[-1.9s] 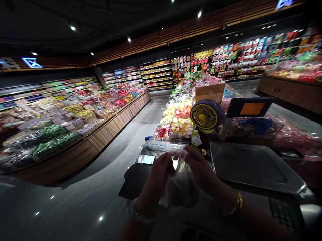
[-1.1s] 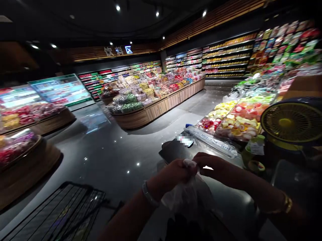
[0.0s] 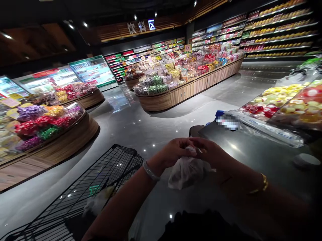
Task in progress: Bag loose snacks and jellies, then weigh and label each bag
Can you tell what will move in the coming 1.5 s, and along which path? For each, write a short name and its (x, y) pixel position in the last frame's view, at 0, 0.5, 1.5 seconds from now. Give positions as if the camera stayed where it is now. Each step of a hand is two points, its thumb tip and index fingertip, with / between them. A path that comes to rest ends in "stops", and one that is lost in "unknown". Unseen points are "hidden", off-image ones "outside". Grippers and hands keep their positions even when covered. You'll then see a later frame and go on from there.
clear plastic bag of dark snacks: (187, 171) (155, 153) (139, 125)
left hand: (197, 154)/(193, 150) (147, 144)/(150, 145) (134, 119)/(130, 115)
right hand: (190, 153)/(186, 141) (151, 138)/(151, 139) (131, 110)/(136, 113)

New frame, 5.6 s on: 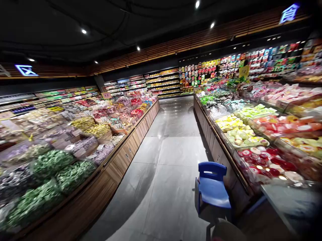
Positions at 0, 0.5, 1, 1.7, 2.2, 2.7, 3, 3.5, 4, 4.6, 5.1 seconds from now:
clear plastic bag with blue print: hidden hidden hidden (210, 104) (212, 104) (209, 93) (203, 92) (197, 91) (195, 92) (198, 91) (199, 89)

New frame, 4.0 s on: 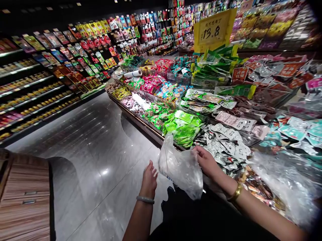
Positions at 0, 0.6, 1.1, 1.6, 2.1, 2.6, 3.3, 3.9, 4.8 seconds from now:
clear plastic bag with blue print: (181, 167) (195, 160) (185, 142) (158, 131) (150, 119) (154, 118) (159, 115) (159, 117) (155, 118)
bright green snack packet: hidden hidden hidden hidden hidden (186, 113) (185, 103) (164, 119) (155, 123)
left hand: (153, 157)/(155, 160) (180, 161)/(180, 161) unknown
right hand: (189, 154)/(193, 158) (200, 150)/(201, 150) (191, 157)/(191, 155) (176, 125)/(174, 124) (182, 119)/(184, 110) (186, 115)/(190, 113) (183, 104)/(187, 108) (164, 119)/(165, 121) (175, 120)/(174, 121)

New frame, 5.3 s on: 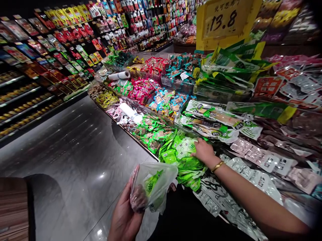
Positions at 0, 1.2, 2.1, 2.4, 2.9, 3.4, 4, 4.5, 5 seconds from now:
clear plastic bag with blue print: (152, 186) (161, 205) (112, 187) (111, 175) (119, 147) (127, 136) (125, 133) stops
bright green snack packet: (188, 147) (162, 200) (114, 184) (109, 174) (119, 146) (126, 135) (123, 132) stops
green-edged brown snack packet: hidden hidden hidden hidden (158, 135) (147, 126) (132, 133) (128, 132) (127, 132)
green-edged brown snack packet: hidden hidden hidden hidden hidden hidden hidden (168, 129) (161, 121)
left hand: (135, 181)/(138, 167) (146, 192)/(148, 181) (97, 181)/(105, 170) (99, 168)/(106, 160) (108, 143)/(113, 140) (118, 130)/(124, 128) (117, 126)/(123, 125) (115, 127)/(120, 126) (116, 124)/(123, 124)
right hand: (192, 154)/(196, 146) (171, 198)/(165, 197) (130, 185)/(130, 185) (147, 157)/(148, 157) (161, 137)/(160, 134) (152, 125)/(150, 123) (139, 131)/(138, 129) (171, 130)/(172, 129) (164, 120)/(166, 121)

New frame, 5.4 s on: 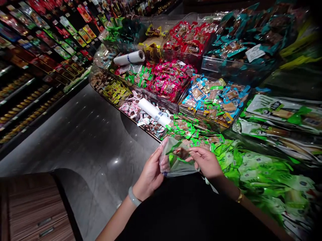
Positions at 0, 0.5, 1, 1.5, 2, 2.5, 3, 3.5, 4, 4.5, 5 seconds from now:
clear plastic bag with blue print: (176, 159) (173, 156) (170, 160) (172, 164) (169, 166) (170, 165) (165, 166) (166, 162) (165, 160) (161, 162) (150, 162)
green-edged brown snack packet: hidden hidden (205, 141) (184, 155) (170, 161) hidden hidden hidden hidden hidden hidden
green-edged brown snack packet: hidden hidden hidden hidden hidden hidden (198, 128) (202, 120) (172, 151) hidden hidden
left hand: (163, 146)/(167, 139) (158, 146)/(161, 139) (156, 151)/(158, 143) (158, 155)/(160, 146) (157, 157)/(160, 148) (155, 156)/(160, 148) (151, 159)/(154, 149) (152, 155)/(155, 147) (154, 153)/(158, 146) (146, 155)/(150, 146) (132, 157)/(136, 148)
right hand: (190, 151)/(185, 151) (203, 150)/(203, 149) (210, 144)/(207, 144) (186, 156)/(181, 157) (178, 165)/(171, 162) (187, 148)/(184, 148) (200, 130)/(203, 130) (203, 125)/(205, 128) (175, 152)/(172, 151) (171, 167)/(167, 162) (165, 159)/(165, 161)

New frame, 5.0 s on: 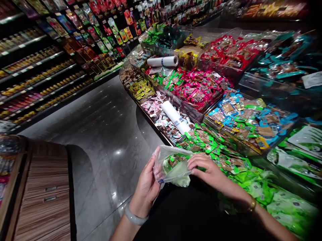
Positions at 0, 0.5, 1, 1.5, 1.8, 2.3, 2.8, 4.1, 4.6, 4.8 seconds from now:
clear plastic bag with blue print: (173, 167) (154, 165) (145, 156) (149, 146) (150, 145) (147, 148) (146, 152) (146, 147) (140, 154) (139, 156)
white and brown snack packet: hidden (173, 132) (171, 131) (161, 127) (152, 142) (145, 144) (145, 147) hidden hidden hidden
white and brown snack packet: hidden hidden hidden hidden hidden (166, 128) (167, 128) hidden (140, 150) (139, 152)
left hand: (158, 156)/(160, 148) (143, 158)/(147, 154) (133, 149)/(139, 146) (137, 140)/(141, 137) (140, 138)/(145, 135) (135, 144)/(139, 142) (132, 148)/(137, 146) (135, 142)/(139, 140) (128, 150)/(132, 149) (126, 153)/(130, 152)
right hand: (190, 167)/(189, 170) (173, 131)/(174, 132) (172, 131)/(173, 131) (164, 126)/(164, 124) (155, 145)/(152, 142) (165, 129)/(168, 129) (165, 129)/(167, 129) unknown

